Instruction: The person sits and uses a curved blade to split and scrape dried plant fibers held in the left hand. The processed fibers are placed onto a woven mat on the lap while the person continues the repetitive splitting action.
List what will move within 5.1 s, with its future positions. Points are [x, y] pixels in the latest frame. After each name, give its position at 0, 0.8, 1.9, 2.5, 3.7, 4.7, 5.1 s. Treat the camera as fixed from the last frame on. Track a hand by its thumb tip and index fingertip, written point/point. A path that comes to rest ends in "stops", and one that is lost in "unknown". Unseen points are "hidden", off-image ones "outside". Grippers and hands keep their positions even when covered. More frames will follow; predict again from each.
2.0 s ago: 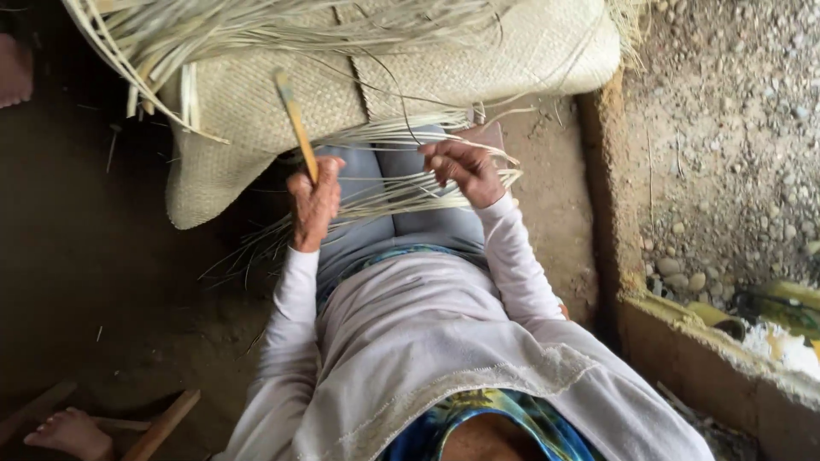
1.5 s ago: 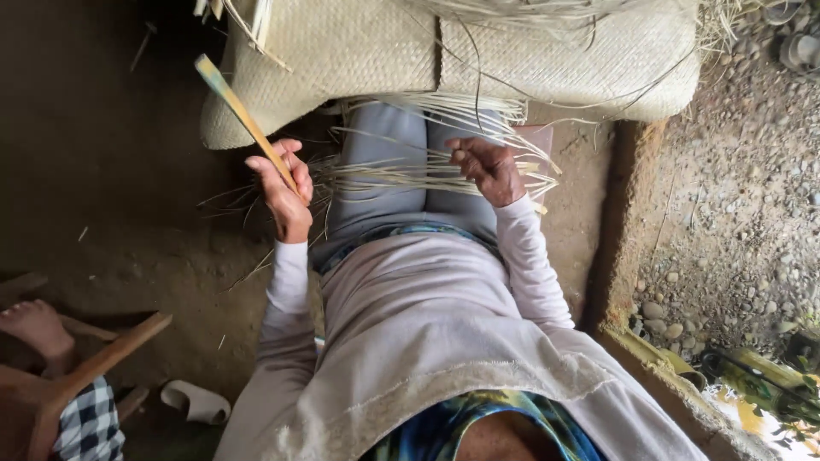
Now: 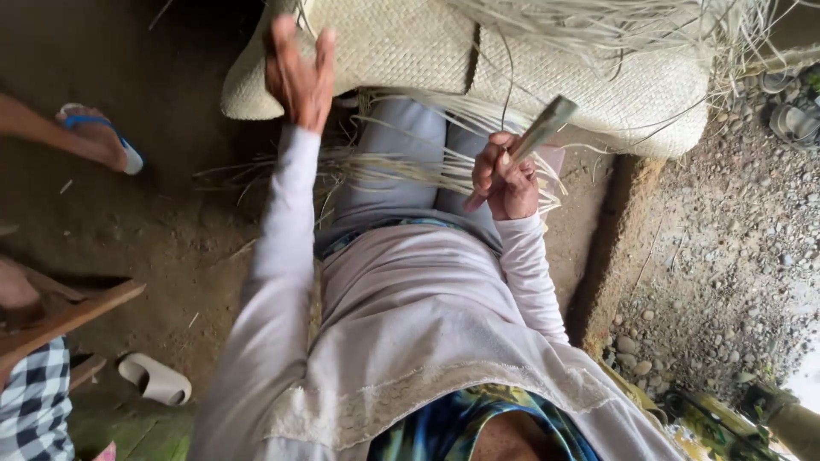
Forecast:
flat bamboo scraping blade: [519, 151] [498, 158] [570, 162] [503, 137] [481, 162] [560, 148] [666, 129]
long dried fiber strips: [305, 26] [394, 125] [481, 109] [467, 131] [456, 151] [500, 141] [485, 180]
left hand: [326, 29]/[294, 23] [354, 86]/[353, 96] [434, 138]/[415, 152] [454, 150]/[434, 171] [456, 179]/[443, 186] [507, 187]/[475, 209] [462, 225]/[434, 243]
right hand: [503, 158]/[493, 139] [466, 167]/[452, 150] [553, 159]/[541, 183] [484, 134]/[490, 147] [460, 159]/[476, 170] [539, 141]/[534, 152] [657, 108]/[637, 137]

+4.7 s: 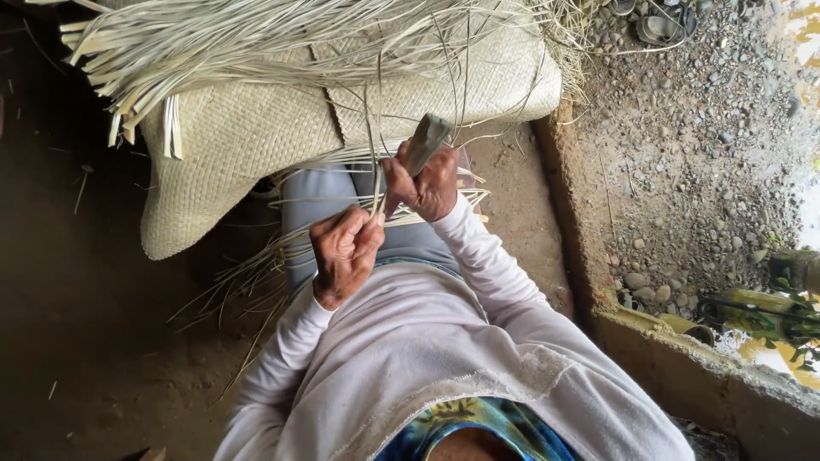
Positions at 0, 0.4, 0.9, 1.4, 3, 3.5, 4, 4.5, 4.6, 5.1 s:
flat bamboo scraping blade: [411, 161] [511, 97] [678, 103] [361, 207] [530, 97] [388, 225] [476, 140] [458, 174] [421, 218] [401, 235]
long dried fiber strips: [379, 173] [393, 208] [341, 173] [350, 200] [377, 198] [381, 231] [421, 214] [397, 208] [383, 230] [381, 246]
left hand: [379, 215]/[365, 245] [359, 264]/[346, 290] [313, 247]/[305, 274] [352, 225]/[332, 246] [341, 257]/[339, 272] [385, 244]/[376, 256] [379, 275]/[365, 302] [355, 244]/[357, 258] [365, 242]/[366, 254] [372, 244]/[369, 254]
right hand: [387, 165]/[396, 173] [493, 85]/[496, 114] [682, 77]/[673, 109] [331, 222]/[351, 206] [518, 88]/[502, 96] [368, 229]/[393, 234] [468, 126]/[475, 145] [489, 146]/[464, 144] [382, 226]/[395, 215] [373, 222]/[392, 231]

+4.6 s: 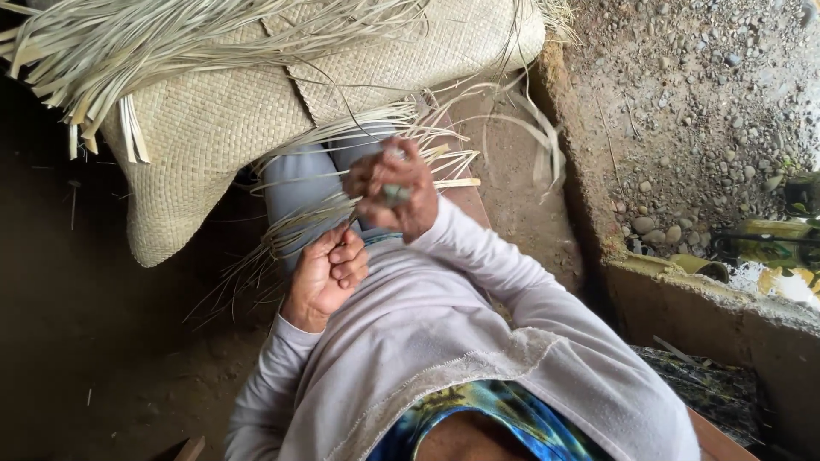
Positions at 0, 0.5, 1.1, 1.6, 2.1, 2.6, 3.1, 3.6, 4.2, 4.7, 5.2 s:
flat bamboo scraping blade: [391, 196] [376, 216] [549, 70] [368, 214] [371, 215] [492, 93] [385, 176] [508, 116] [745, 132] [710, 84] [562, 125]
long dried fiber strips: [357, 213] [359, 230] [407, 202] [359, 238] [362, 229] [369, 190] [353, 197] [342, 182] [442, 176] [379, 148] [361, 170]
left hand: [345, 227]/[346, 239] [352, 228]/[350, 239] [326, 290]/[320, 312] [355, 245]/[345, 265] [364, 237]/[367, 251] [248, 286]/[252, 286] [366, 223]/[351, 195] [272, 208]/[275, 224] [386, 196]/[379, 211] [229, 186]/[237, 204] [330, 189]/[330, 204]
right hand: [352, 209]/[361, 197] [343, 206]/[368, 213] [542, 50]/[534, 72] [342, 215]/[357, 208] [349, 227]/[381, 222] [478, 79]/[486, 108] [363, 176]/[396, 189] [473, 128]/[508, 151] [790, 76]/[766, 76] [707, 57]/[700, 92] unknown

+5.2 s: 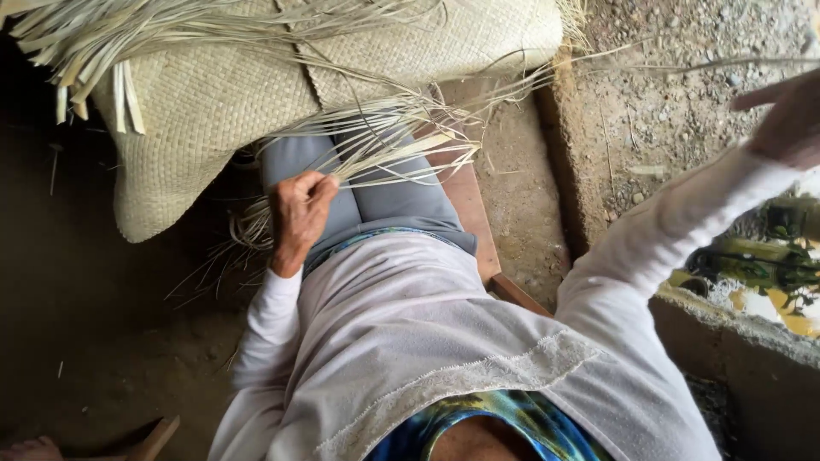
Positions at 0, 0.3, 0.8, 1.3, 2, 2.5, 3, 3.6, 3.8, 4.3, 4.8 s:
flat bamboo scraping blade: [574, 131] [463, 153] [389, 171] [388, 170] [457, 127] [521, 104] [374, 190] [389, 167] [417, 139] [586, 78] [366, 202]
long dried fiber strips: [365, 160] [376, 161] [372, 184] [372, 185] [407, 181] [414, 192] [365, 206] [384, 200] [398, 197] [430, 179] [353, 213]
left hand: [332, 177]/[331, 192] [346, 173]/[343, 192] [374, 185]/[367, 201] [376, 196]/[368, 209] [381, 214]/[379, 229] [352, 226]/[351, 238] [368, 217]/[363, 228] [377, 217]/[378, 231] [383, 238]/[381, 250] [313, 260]/[307, 272] [351, 223]/[347, 236]

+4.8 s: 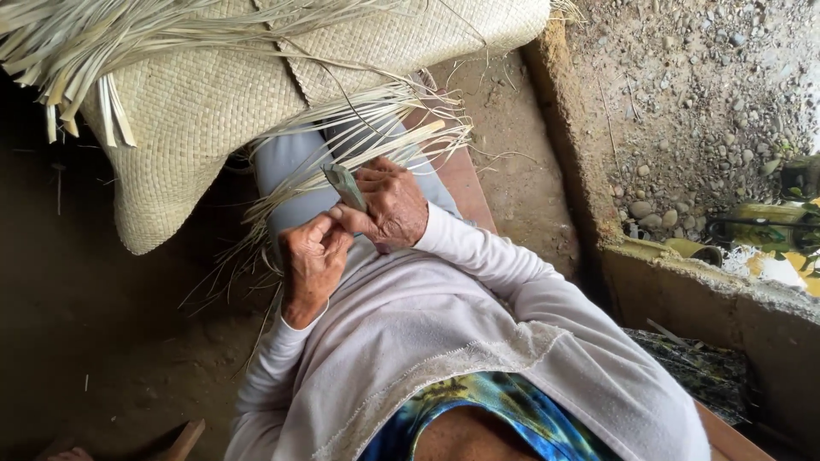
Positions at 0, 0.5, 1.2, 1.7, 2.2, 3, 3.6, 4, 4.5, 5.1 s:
flat bamboo scraping blade: [355, 201] [356, 191] [523, 58] [375, 210] [362, 186] [554, 56] [335, 204] [325, 184] [418, 90] [365, 153]
long dried fiber strips: [343, 213] [346, 210] [410, 171] [351, 218] [352, 210] [405, 177] [320, 224] [325, 215] [298, 193] [346, 195]
left hand: [343, 223]/[339, 236] [347, 225]/[345, 244] [327, 249]/[327, 266] [346, 213]/[348, 221] [348, 208]/[341, 217] [325, 264]/[322, 276] [324, 225]/[321, 247] [325, 218]/[329, 235] [213, 269]/[213, 277] [332, 212]/[334, 225]
right hand: [334, 214]/[355, 208] [336, 194]/[370, 204] [511, 40]/[522, 75] [341, 223]/[341, 216] [336, 192]/[353, 197] [546, 39]/[546, 56] [313, 210]/[352, 210] [303, 180]/[340, 188] [399, 83]/[423, 106] [367, 155]/[391, 164]

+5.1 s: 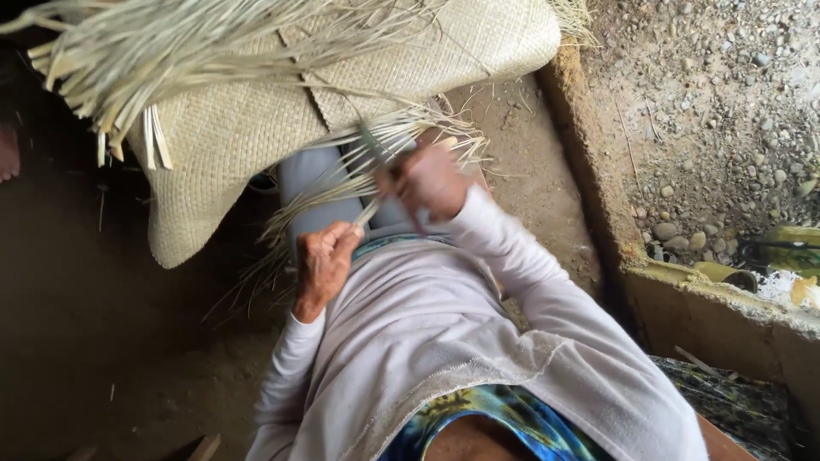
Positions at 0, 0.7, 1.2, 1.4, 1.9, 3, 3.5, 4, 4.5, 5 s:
flat bamboo scraping blade: [387, 172] [396, 164] [359, 192] [356, 187] [410, 130] [322, 205] [331, 141] [339, 173] [347, 209] [342, 204]
long dried fiber strips: [369, 211] [353, 188] [349, 209] [350, 213] [366, 194] [321, 229] [346, 212] [353, 211] [346, 232] [337, 227]
left hand: [356, 227]/[357, 240] [343, 205]/[345, 219] [352, 212]/[348, 236] [352, 216]/[348, 238] [349, 227]/[348, 247] [338, 234]/[334, 250] [352, 244]/[346, 268] [330, 253]/[337, 266] [352, 240]/[355, 244] [341, 233]/[339, 249]
right hand: [389, 174]/[412, 182] [367, 165]/[374, 173] [335, 196]/[364, 197] [338, 185]/[368, 193] [396, 116]/[419, 139] [302, 223]/[342, 213] [320, 140]/[354, 149] unknown

